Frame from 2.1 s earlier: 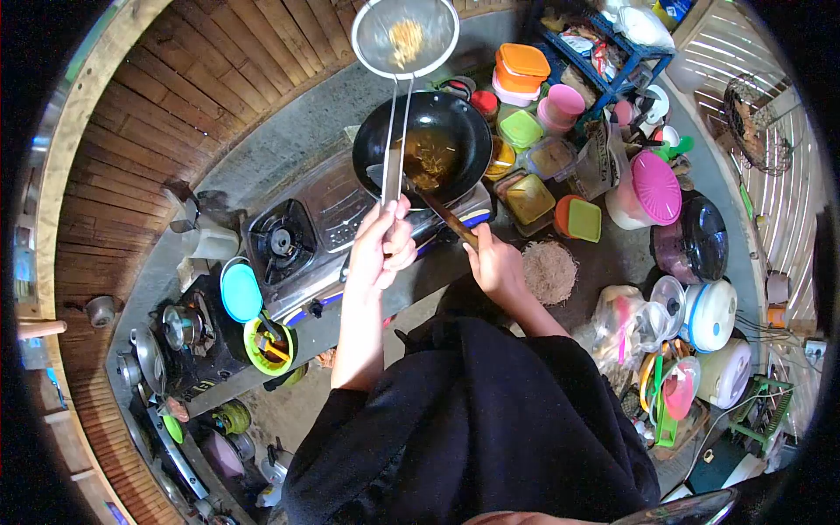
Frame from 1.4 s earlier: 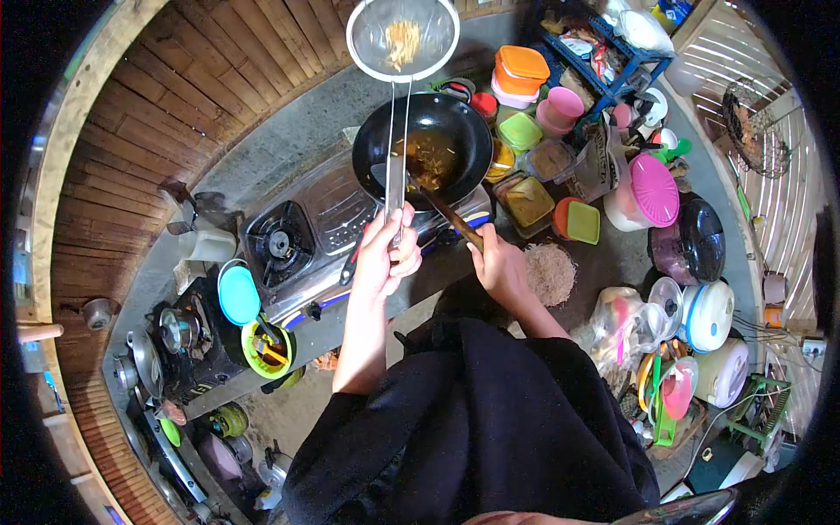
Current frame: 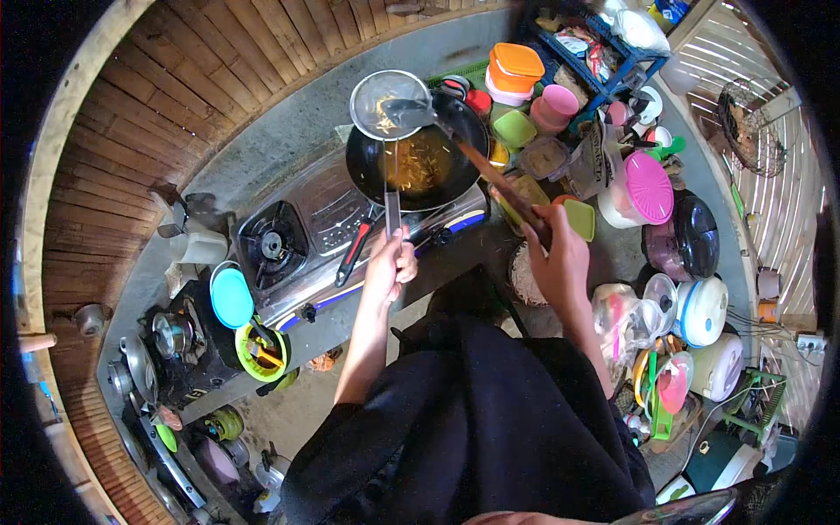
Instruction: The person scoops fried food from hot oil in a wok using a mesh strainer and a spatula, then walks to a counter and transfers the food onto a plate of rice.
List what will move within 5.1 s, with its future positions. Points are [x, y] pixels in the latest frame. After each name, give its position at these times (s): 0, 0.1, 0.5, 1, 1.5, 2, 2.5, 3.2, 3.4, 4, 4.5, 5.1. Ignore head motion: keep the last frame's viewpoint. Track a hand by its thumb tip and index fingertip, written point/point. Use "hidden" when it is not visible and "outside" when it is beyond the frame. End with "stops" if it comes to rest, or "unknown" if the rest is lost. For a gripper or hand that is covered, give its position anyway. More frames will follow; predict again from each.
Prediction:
metal mesh strainer: [391, 121] [396, 120] [405, 135] [409, 136] [407, 139] [392, 144] [382, 103] [395, 149] [393, 126] [427, 137] [386, 133] [370, 126]
metal spatula with wooden handle: [475, 159] [470, 166] [474, 152] [486, 154] [490, 153] [473, 160] [493, 147] [507, 153] [506, 160] [482, 174] [450, 207] [475, 187]
golden fried food shreds: [386, 113] [395, 102] [405, 122] [411, 121] [409, 118] [397, 118] [385, 69] [395, 123] [392, 97] [431, 103] [385, 108] [366, 99]
left hand: [398, 226]/[406, 230] [402, 229]/[411, 234] [406, 238]/[416, 243] [409, 241]/[418, 244] [407, 242]/[415, 243] [390, 238]/[399, 241] [380, 225]/[387, 234] [385, 236]/[393, 244] [378, 236]/[383, 245] [392, 247]/[397, 258] [373, 235]/[378, 244] [359, 235]/[366, 244]
right hand: [530, 224]/[545, 212] [518, 223]/[532, 211] [517, 209]/[529, 195] [523, 208]/[536, 195] [526, 205]/[536, 195] [511, 222]/[523, 207] [528, 224]/[543, 210] [530, 215]/[543, 209] [527, 215]/[540, 209] [507, 220]/[521, 214] [490, 257]/[501, 247] [508, 239]/[520, 230]

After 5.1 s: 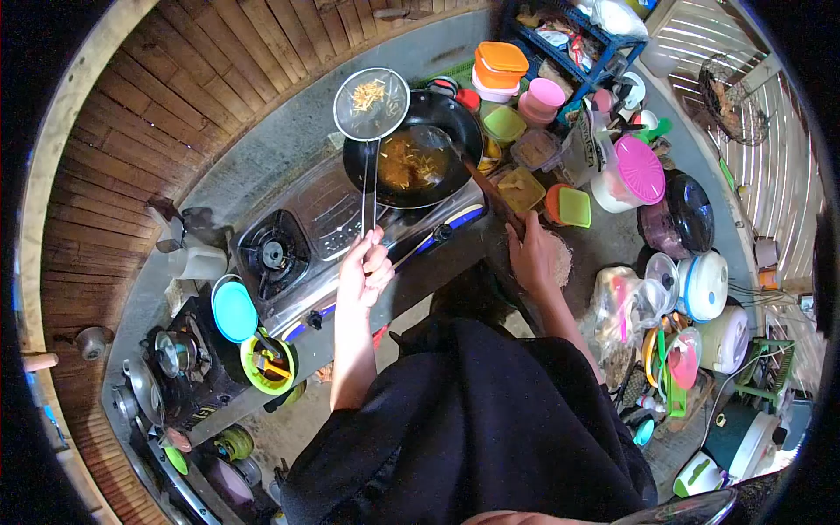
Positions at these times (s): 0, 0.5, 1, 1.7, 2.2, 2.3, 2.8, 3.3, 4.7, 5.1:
metal mesh strainer: [371, 121] [386, 124] [389, 139] [398, 143] [391, 138] [389, 135] [394, 138] [405, 141] [621, 258] [643, 427]
metal spatula with wooden handle: [475, 176] [463, 182] [458, 185] [454, 191] [450, 192] [450, 193] [452, 199] [454, 199] [619, 312] [614, 461]
golden fried food shreds: [366, 94] [382, 98] [386, 117] [394, 124] [387, 119] [384, 114] [390, 119] [402, 123] [638, 242] [658, 425]
left hand: [367, 229]/[374, 236] [379, 235]/[387, 244] [390, 230]/[398, 235] [410, 227]/[419, 224] [412, 220]/[422, 217] [416, 220]/[426, 217] [416, 226]/[426, 221] [418, 227]/[429, 224] [532, 336]/[534, 344] [556, 439]/[554, 444]
right hand: [512, 224]/[522, 214] [498, 221]/[510, 210] [498, 228]/[509, 217] [486, 238]/[498, 228] [482, 243]/[494, 232] [482, 244]/[493, 234] [482, 247]/[493, 236] [482, 248]/[494, 241] [613, 367]/[613, 368] [588, 494]/[585, 493]

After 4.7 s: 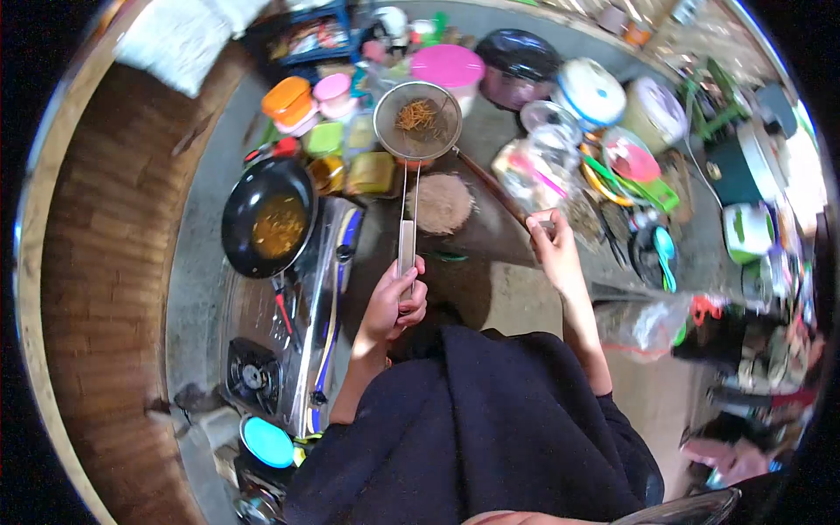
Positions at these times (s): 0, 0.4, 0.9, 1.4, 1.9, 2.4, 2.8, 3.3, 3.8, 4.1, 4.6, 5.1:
metal mesh strainer: [416, 139] [618, 238] [690, 351] [703, 395] [701, 437] [704, 468] [719, 448] [748, 415] [763, 386] [766, 383] [769, 373] [766, 375]
metal spatula with wooden handle: [483, 176] [634, 292] [671, 392] [672, 432] [655, 483] [656, 522] [652, 518] [706, 475] [749, 422] [760, 403] [768, 385] [765, 388]
golden fried food shreds: [416, 114] [631, 223] [703, 345] [712, 395] [708, 439] [710, 469] [723, 448] [752, 413] [767, 382] [771, 378] [774, 367] [768, 373]
left hand: [412, 263]/[421, 267] [542, 324]/[546, 329] [622, 378]/[619, 383] [659, 384]/[655, 392] [673, 425]/[669, 430] [683, 463]/[680, 468] [701, 445]/[698, 450] [731, 418]/[729, 422] [744, 405]/[742, 409] stops
right hand: [528, 220]/[532, 221] [642, 340]/[640, 342] [657, 439]/[653, 439] [650, 472]/[644, 473] [632, 513]/[627, 513] outside/[634, 524] [638, 520]/[633, 524] [695, 489]/[690, 489] [737, 448]/[733, 452] [748, 429]/[747, 431] [761, 406]/[762, 405] [760, 412]/[760, 413]

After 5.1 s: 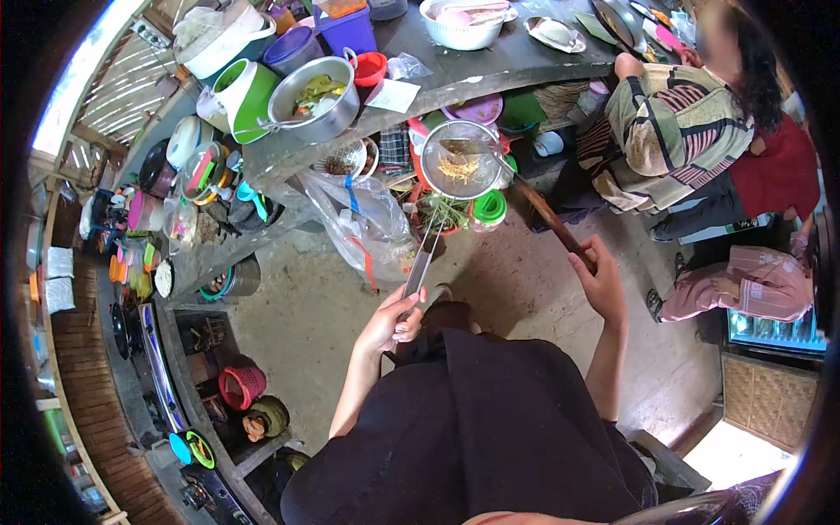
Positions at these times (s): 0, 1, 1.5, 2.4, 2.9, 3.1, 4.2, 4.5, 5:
metal mesh strainer: [455, 177] [440, 366] [446, 382] [457, 409] [467, 410] [474, 412] [483, 399] [488, 401] [482, 407]
metal spatula with wooden handle: [532, 196] [513, 357] [483, 418] [509, 399] [515, 397] [519, 397] [537, 405] [540, 403] [532, 398]
golden fried food shreds: [458, 168] [438, 361] [448, 377] [465, 403] [477, 401] [483, 404] [487, 387] [492, 390] [485, 399]
left hand: [415, 290]/[422, 295] [412, 436]/[419, 438] unknown
right hand: [572, 253]/[584, 253] [541, 401]/[553, 398] [506, 454]/[518, 450] [523, 436]/[534, 432] [534, 431]/[544, 428] [534, 430]/[545, 426] [553, 438]/[563, 434] [555, 437]/[565, 432] [548, 433]/[559, 429]

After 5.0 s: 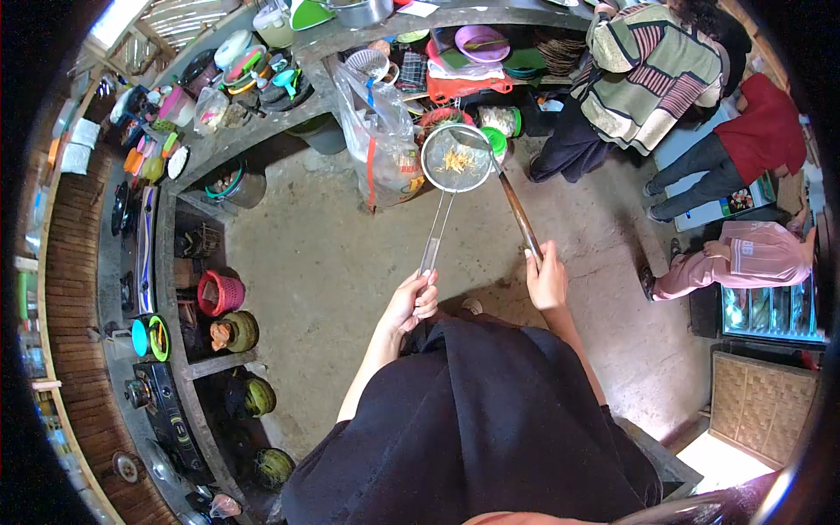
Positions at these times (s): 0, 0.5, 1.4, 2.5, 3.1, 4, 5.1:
metal mesh strainer: [454, 173] [449, 174] [455, 177] [414, 233] [383, 349] [375, 324] [381, 172]
metal spatula with wooden handle: [508, 192] [499, 200] [507, 204] [476, 245] [446, 344] [433, 319] [437, 184]
golden fried food shreds: [457, 160] [452, 166] [460, 165] [420, 215] [386, 335] [376, 309] [383, 157]
left hand: [427, 269]/[430, 279] [425, 269]/[428, 276] [431, 273]/[436, 280] [407, 333]/[413, 341] [394, 424]/[400, 431] [394, 406]/[401, 414] [388, 266]/[393, 274]
right hand: [529, 249]/[542, 248] [522, 252]/[535, 250] [530, 258]/[542, 255] [505, 288]/[516, 282] [477, 382]/[488, 378] [472, 355]/[482, 348] [466, 220]/[475, 214]

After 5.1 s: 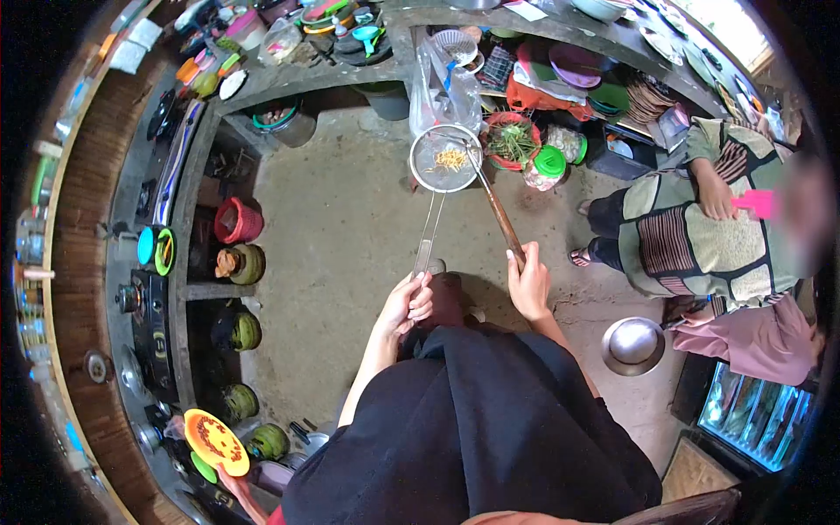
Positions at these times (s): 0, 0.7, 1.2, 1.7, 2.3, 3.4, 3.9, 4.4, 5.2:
metal mesh strainer: [444, 173] [460, 107] [508, 110] [611, 132] [693, 165] [702, 139] [703, 135] [710, 142] [729, 147]
metal spatula with wooden handle: [496, 205] [502, 146] [537, 157] [610, 178] [687, 199] [697, 172] [696, 173] [707, 179] [740, 184]
golden fried food shreds: [450, 159] [470, 99] [521, 104] [625, 132] [704, 169] [711, 142] [711, 139] [721, 147] [738, 151]
left hand: [420, 272]/[423, 282] [407, 176]/[405, 185] [443, 161]/[440, 169] [551, 156]/[546, 164] [651, 167]/[648, 171] [672, 134]/[670, 136] [673, 133]/[671, 134] [686, 143]/[685, 146] [705, 151]/[705, 155]
right hand: [512, 251]/[523, 248] [507, 191]/[519, 196] [530, 201]/[542, 209] [593, 217]/[598, 229] [673, 229]/[678, 237] [693, 193]/[696, 199] [693, 197]/[695, 203] [705, 207]/[709, 211] [737, 210]/[737, 213]

